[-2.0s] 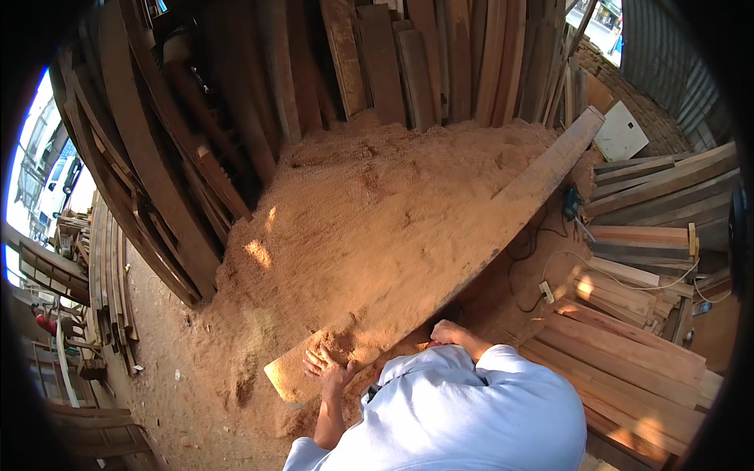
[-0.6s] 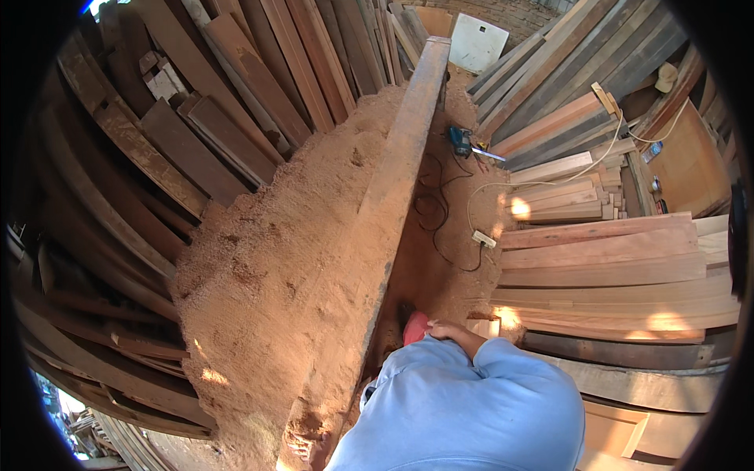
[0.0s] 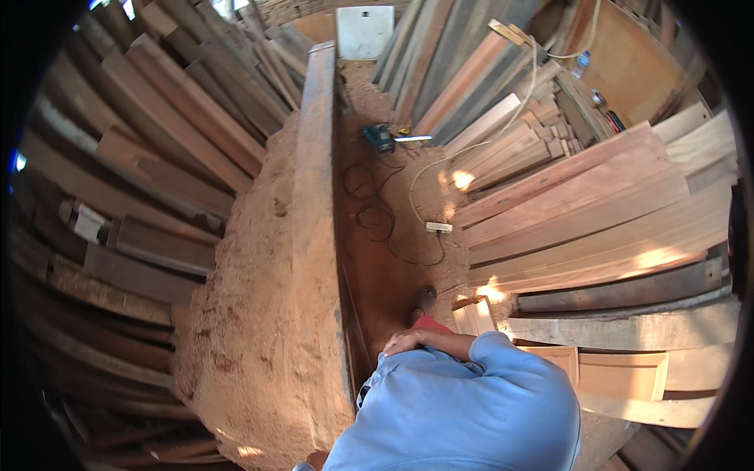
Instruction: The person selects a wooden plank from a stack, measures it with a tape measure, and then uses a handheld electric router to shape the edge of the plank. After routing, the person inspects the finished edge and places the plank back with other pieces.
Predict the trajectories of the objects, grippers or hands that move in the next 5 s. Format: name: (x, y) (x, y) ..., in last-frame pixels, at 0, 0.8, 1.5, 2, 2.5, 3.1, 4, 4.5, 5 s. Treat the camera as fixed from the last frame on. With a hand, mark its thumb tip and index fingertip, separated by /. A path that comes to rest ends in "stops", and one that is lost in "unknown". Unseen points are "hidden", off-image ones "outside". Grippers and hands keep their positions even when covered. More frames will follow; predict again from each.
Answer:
reddish wooden plank with rebated edge: (568, 203) (568, 203) (568, 203) (568, 203) (568, 203) (568, 203) (568, 203) (593, 204) (584, 180)
left hand: (351, 427)/(346, 424) (354, 281)/(347, 276) (403, 206)/(402, 211) (377, 222)/(380, 224) (363, 227)/(363, 231) (378, 223)/(374, 224) (400, 218)/(396, 220) (420, 230)/(417, 230) (509, 179)/(514, 168)
right hand: (406, 354)/(407, 350) (472, 299)/(472, 301) (444, 271)/(443, 275) (441, 267)/(441, 270) (417, 254)/(417, 255) (433, 258)/(435, 262) (664, 162)/(675, 159) (649, 154)/(670, 158) (620, 115)/(638, 112)

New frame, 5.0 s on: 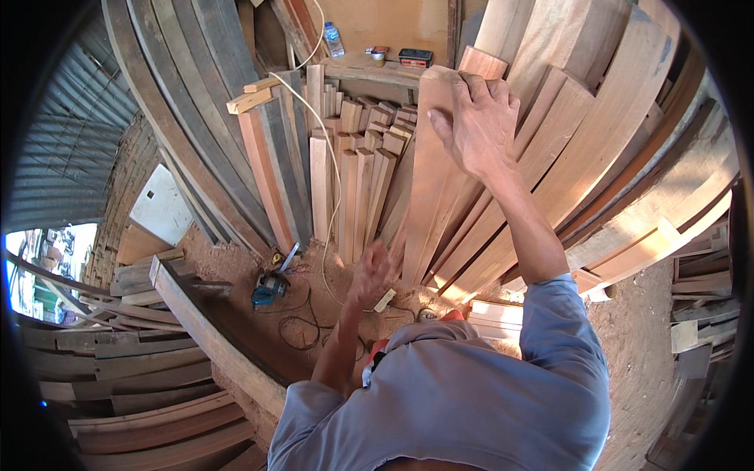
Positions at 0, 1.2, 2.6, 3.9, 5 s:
reddish wooden plank with rebated edge: (445, 177) (374, 202) (352, 283) (383, 340) (385, 342)
left hand: (390, 264)/(380, 243) (378, 221)/(367, 192) (370, 295)/(358, 279) (350, 332)/(351, 308) (345, 395)/(341, 371)
right hand: (439, 111)/(456, 78) (404, 254)/(410, 232) (420, 288)/(423, 271) (402, 295)/(392, 275) (391, 286)/(377, 295)

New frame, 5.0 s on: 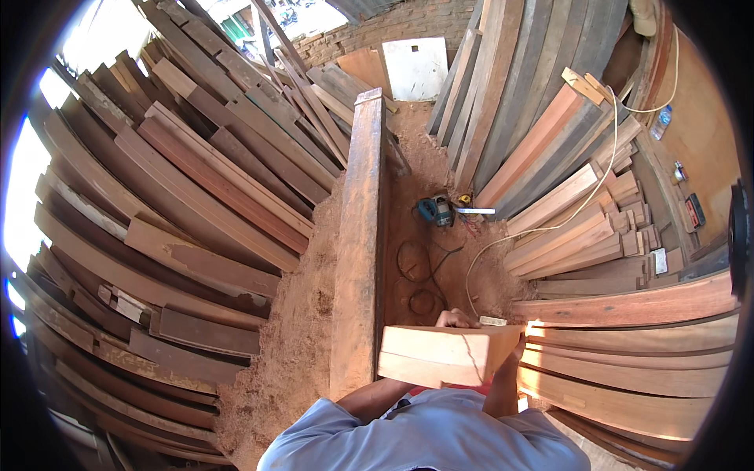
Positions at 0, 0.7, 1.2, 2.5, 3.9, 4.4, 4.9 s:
reddish wooden plank with rebated edge: (459, 351) (320, 357) (337, 305) (354, 320) (348, 304) (348, 281) (351, 281)
left hand: (437, 363)/(450, 343) (275, 413)/(263, 373) (320, 448)/(341, 432) (350, 427)/(362, 422) (348, 406)/(344, 394) (343, 344)/(358, 328) (335, 338)/(356, 312)
right hand: (524, 332)/(510, 324) (421, 268)/(402, 271) (339, 267)/(353, 252) (361, 321)/(375, 306) (394, 344)/(396, 347) (363, 328)/(359, 334) (371, 312)/(364, 321)

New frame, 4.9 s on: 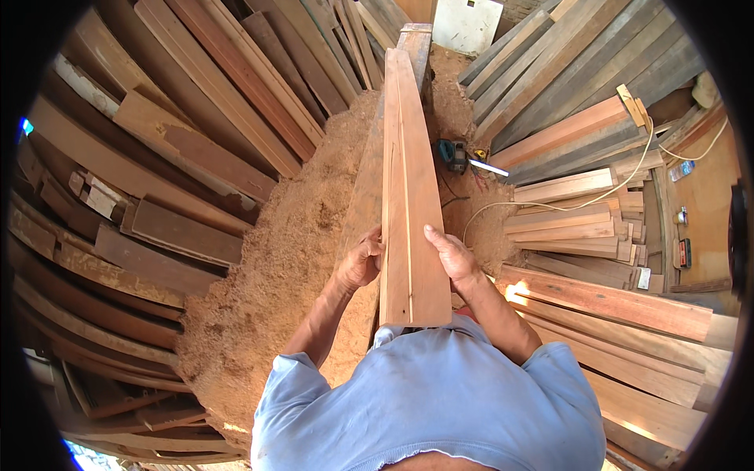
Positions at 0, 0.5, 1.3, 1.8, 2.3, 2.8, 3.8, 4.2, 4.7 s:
reddish wooden plank with rebated edge: (410, 188) (422, 158) (451, 138) (402, 156) (370, 181) (381, 177) (389, 145) (390, 143) (383, 170)
left hand: (382, 249)/(399, 225) (397, 220)/(396, 157) (429, 158)/(410, 112) (354, 172)/(378, 168) (347, 252)/(356, 258) (369, 280)/(351, 275) (387, 198)/(361, 188) (388, 191)/(369, 181) (368, 240)/(354, 229)
right hand: (428, 227)/(409, 237) (456, 163)/(425, 166) (480, 138)/(442, 132) (430, 177)/(394, 184) (365, 263)/(363, 268) (443, 278)/(450, 283) (472, 245)/(475, 253) (458, 215)/(460, 221) (421, 179)/(424, 174)

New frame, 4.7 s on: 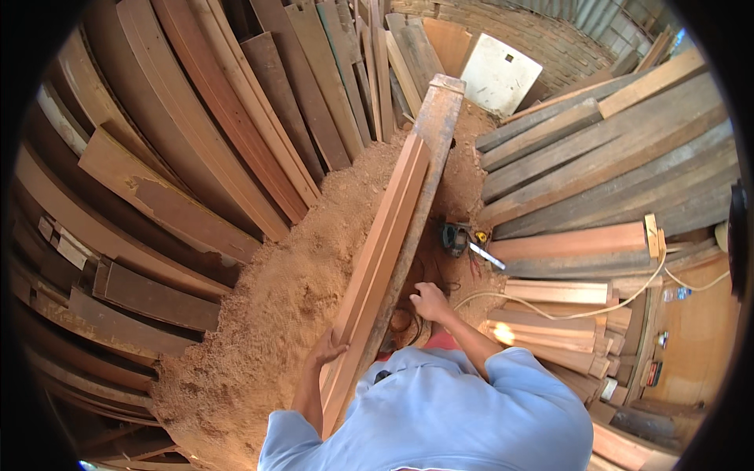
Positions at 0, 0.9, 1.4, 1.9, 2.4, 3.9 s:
reddish wooden plank with rebated edge: (375, 268) (358, 291) (358, 299) (361, 299) (358, 279) (286, 284)
left hand: (348, 348)/(335, 327) (342, 358)/(316, 339) (349, 366)/(320, 336) (350, 369)/(320, 338) (355, 350)/(323, 325) (395, 203)/(387, 170)
right hand: (414, 296)/(418, 286) (343, 274)/(352, 262) (339, 277)/(347, 267) (347, 280)/(348, 271) (410, 287)/(414, 279) (473, 250)/(479, 239)

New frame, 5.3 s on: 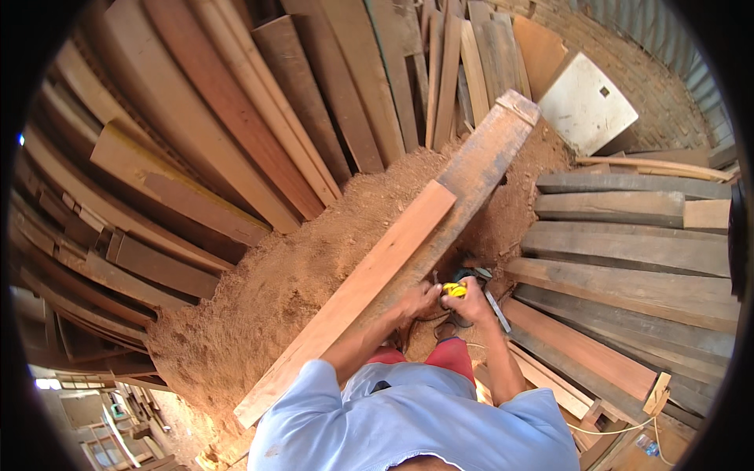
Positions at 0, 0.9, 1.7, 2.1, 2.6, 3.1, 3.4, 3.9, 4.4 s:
yellow tape measure: (455, 290) (324, 348) (304, 359) (341, 306) (453, 193) (452, 190) (452, 190) (452, 191) (448, 303)
left hand: (440, 290)/(437, 296) (320, 346)/(320, 346) (275, 390)/(279, 389) (294, 377)/(299, 378) (378, 342)/(350, 323) (371, 340)/(344, 322) (370, 340)/(343, 321) (370, 339)/(344, 321) (333, 368)/(346, 365)
right hand: (445, 300)/(463, 281) (338, 352)/(335, 332) (310, 363)/(309, 352) (359, 309)/(348, 298) (458, 200)/(447, 189) (458, 200)/(446, 186) (459, 197)/(446, 186) (459, 199)/(446, 187) (453, 317)/(441, 312)

